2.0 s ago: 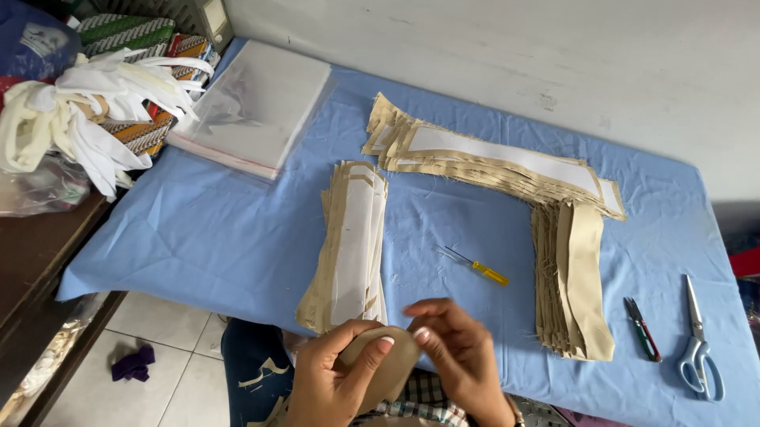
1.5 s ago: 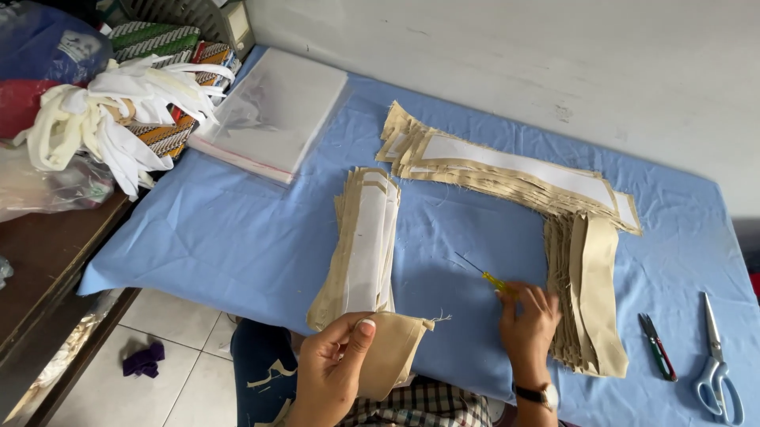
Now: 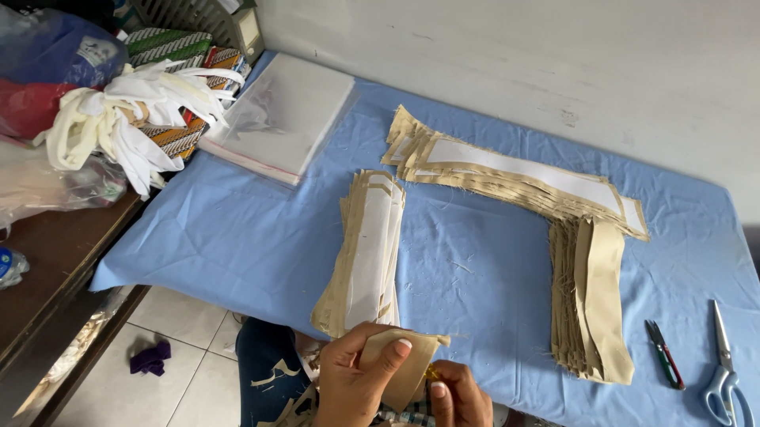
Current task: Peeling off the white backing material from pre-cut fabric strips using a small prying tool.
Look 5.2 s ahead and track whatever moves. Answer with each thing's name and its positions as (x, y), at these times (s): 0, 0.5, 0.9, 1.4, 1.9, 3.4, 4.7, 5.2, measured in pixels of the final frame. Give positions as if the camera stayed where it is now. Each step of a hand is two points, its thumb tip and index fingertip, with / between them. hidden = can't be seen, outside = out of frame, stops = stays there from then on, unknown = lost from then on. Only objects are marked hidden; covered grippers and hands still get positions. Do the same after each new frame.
beige fabric strip: (405, 370) (409, 377) (410, 381) (408, 383) (412, 393) stops
left hand: (408, 339)/(409, 344) (424, 353)/(399, 376) (391, 337)/(420, 357) (395, 338)/(421, 333) (401, 347)/(425, 379) (430, 373)/(425, 391) (426, 383)/(424, 394) (428, 370)/(382, 396)
right hand: (438, 383)/(425, 377) (444, 390)/(426, 386) (443, 385)/(432, 365) (446, 386)/(438, 367) (452, 387)/(438, 370) (434, 373)/(424, 382) (451, 392)/(433, 381) (443, 387)/(414, 382)

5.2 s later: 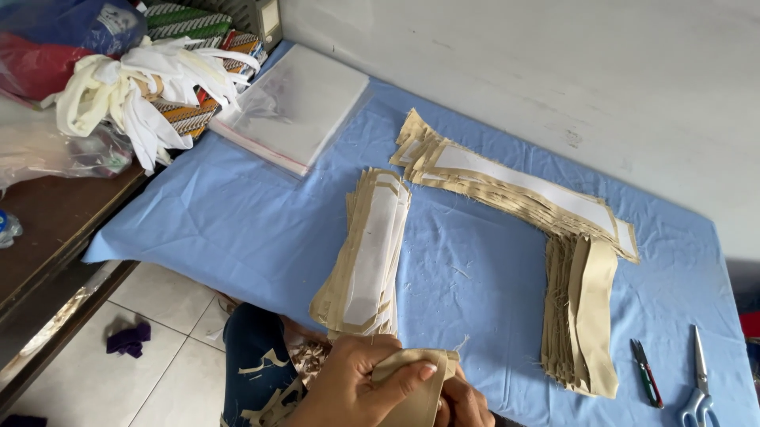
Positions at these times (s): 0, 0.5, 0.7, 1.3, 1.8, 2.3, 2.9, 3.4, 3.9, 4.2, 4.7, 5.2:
yellow-handled screwdriver: hidden (447, 350) (490, 303) (499, 287) stops
beige fabric strip: (419, 384) (386, 363) (379, 364) (397, 378) (397, 370) (394, 333) (413, 299) (417, 301) (387, 317) (381, 319) (403, 369) (399, 371)
left hand: (432, 366)/(385, 389) (397, 338)/(406, 310) (388, 326)/(384, 342) (394, 333)/(368, 363) (375, 348)/(373, 356) (329, 378)/(326, 353) (324, 339)/(304, 292) (319, 328)/(303, 294) (301, 338)/(286, 305) (297, 334)/(282, 310) (399, 335)/(406, 337) (379, 325)/(392, 331)
right hand: (444, 385)/(414, 377) (452, 357)/(437, 355) (489, 308)/(494, 303) (413, 336)/(416, 341) (421, 329)/(422, 313) (485, 292)/(487, 314) (514, 288)/(509, 296) (518, 296)/(513, 299) (495, 312)/(486, 325) (488, 310)/(479, 326) (426, 354)/(429, 360) (429, 353)/(413, 344)

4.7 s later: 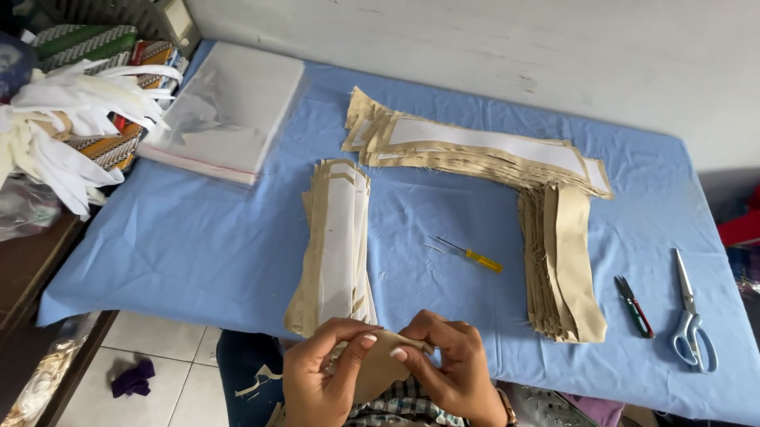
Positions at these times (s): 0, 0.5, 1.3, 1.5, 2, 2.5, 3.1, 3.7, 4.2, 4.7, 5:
yellow-handled screwdriver: (471, 255) (471, 255) (471, 255) (471, 255) (471, 255) (471, 255) (471, 255) (440, 326) (398, 361) (400, 346) (392, 346)
beige fabric strip: (379, 366) (376, 369) (384, 383) (374, 375) (366, 380) (363, 394) (364, 378) (378, 341) (388, 321) (395, 322) (395, 320)
left hand: (369, 333)/(379, 332) (351, 325)/(369, 326) (365, 348)/(388, 314) (346, 357)/(371, 318) (356, 340)/(362, 328) (335, 368)/(355, 349) (359, 391)/(345, 350) (353, 313)/(328, 305) (343, 304)/(335, 268) (366, 329)/(370, 294) (364, 332)/(366, 301)
right hand: (398, 347)/(405, 351) (399, 348)/(383, 340) (392, 356)/(401, 366) (404, 373)/(409, 381) (369, 359)/(370, 344) outside/(376, 385) (386, 391)/(377, 331) (446, 321)/(442, 316) (413, 372)/(405, 368) (396, 358)/(402, 349) (395, 361)/(397, 354)

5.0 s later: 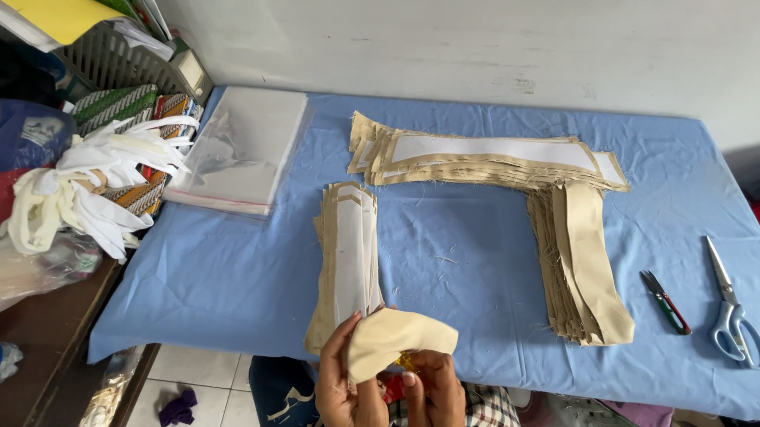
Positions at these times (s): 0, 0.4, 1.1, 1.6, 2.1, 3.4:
yellow-handled screwdriver: (405, 361) (412, 367) (414, 371) (410, 382) (413, 378) (417, 385)
beige fabric strip: (398, 336) (409, 345) (416, 346) (416, 353) (419, 353) (422, 360)
left hand: (369, 349)/(369, 319) (379, 356)/(384, 323) (391, 342)/(391, 335) (399, 356)/(399, 356) (392, 352)/(393, 340) (400, 355)/(397, 351)
right hand: (410, 376)/(413, 369) (414, 375)/(418, 368) (417, 376)/(422, 365) (419, 382)/(415, 381) (425, 382)/(424, 375) (426, 390)/(424, 383)

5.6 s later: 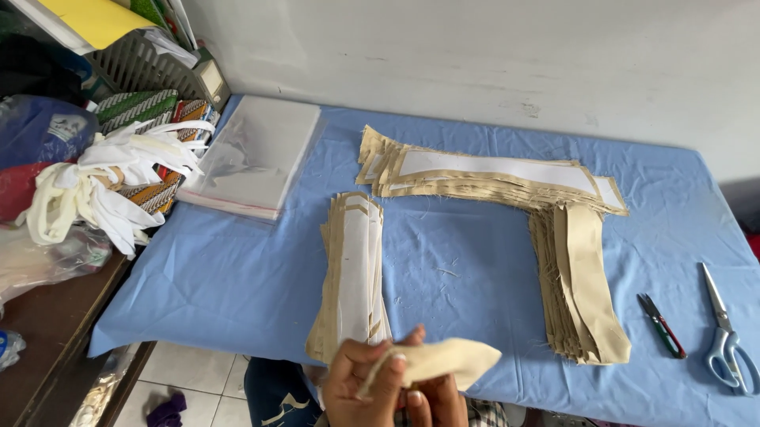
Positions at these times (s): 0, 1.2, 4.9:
beige fabric strip: (435, 362) (406, 358) (573, 268)
beige fabric strip with white backing: (354, 279) (354, 279) (341, 294)
left hand: (405, 359)/(396, 359) (389, 343)/(378, 299) (316, 354)/(307, 343)
right hand: (419, 392)/(411, 354) (416, 367)/(402, 352) (569, 278)/(578, 261)

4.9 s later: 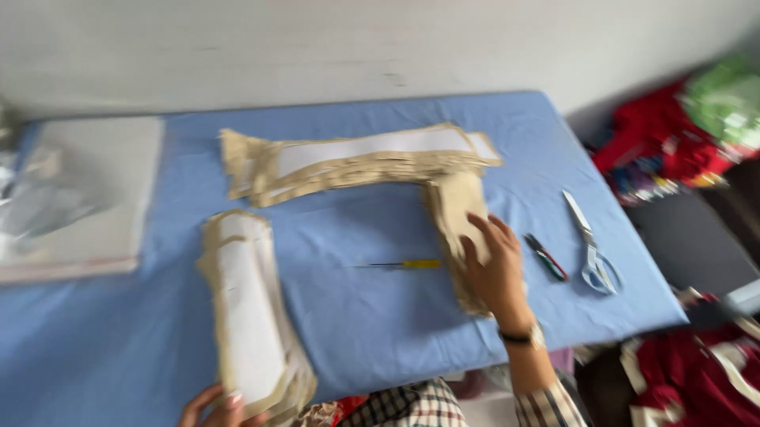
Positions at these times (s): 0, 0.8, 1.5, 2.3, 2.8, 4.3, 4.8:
beige fabric strip: (461, 231) (469, 247) stops
beige fabric strip with white backing: (248, 323) (275, 344) (276, 367) (277, 366) (257, 393) (312, 406) (329, 401)
left hand: (237, 398)/(224, 389) (301, 410)/(304, 390) (311, 404)/(314, 406) (291, 418)/(318, 404) (305, 406)/(311, 398) (267, 354)/(270, 417) (289, 369)/(300, 421)
right hand: (465, 237)/(468, 218) (335, 376)/(325, 377) (361, 387)/(363, 400) (353, 387)/(346, 395) (378, 357)/(368, 359) (317, 351)/(341, 382) (328, 342)/(337, 361)

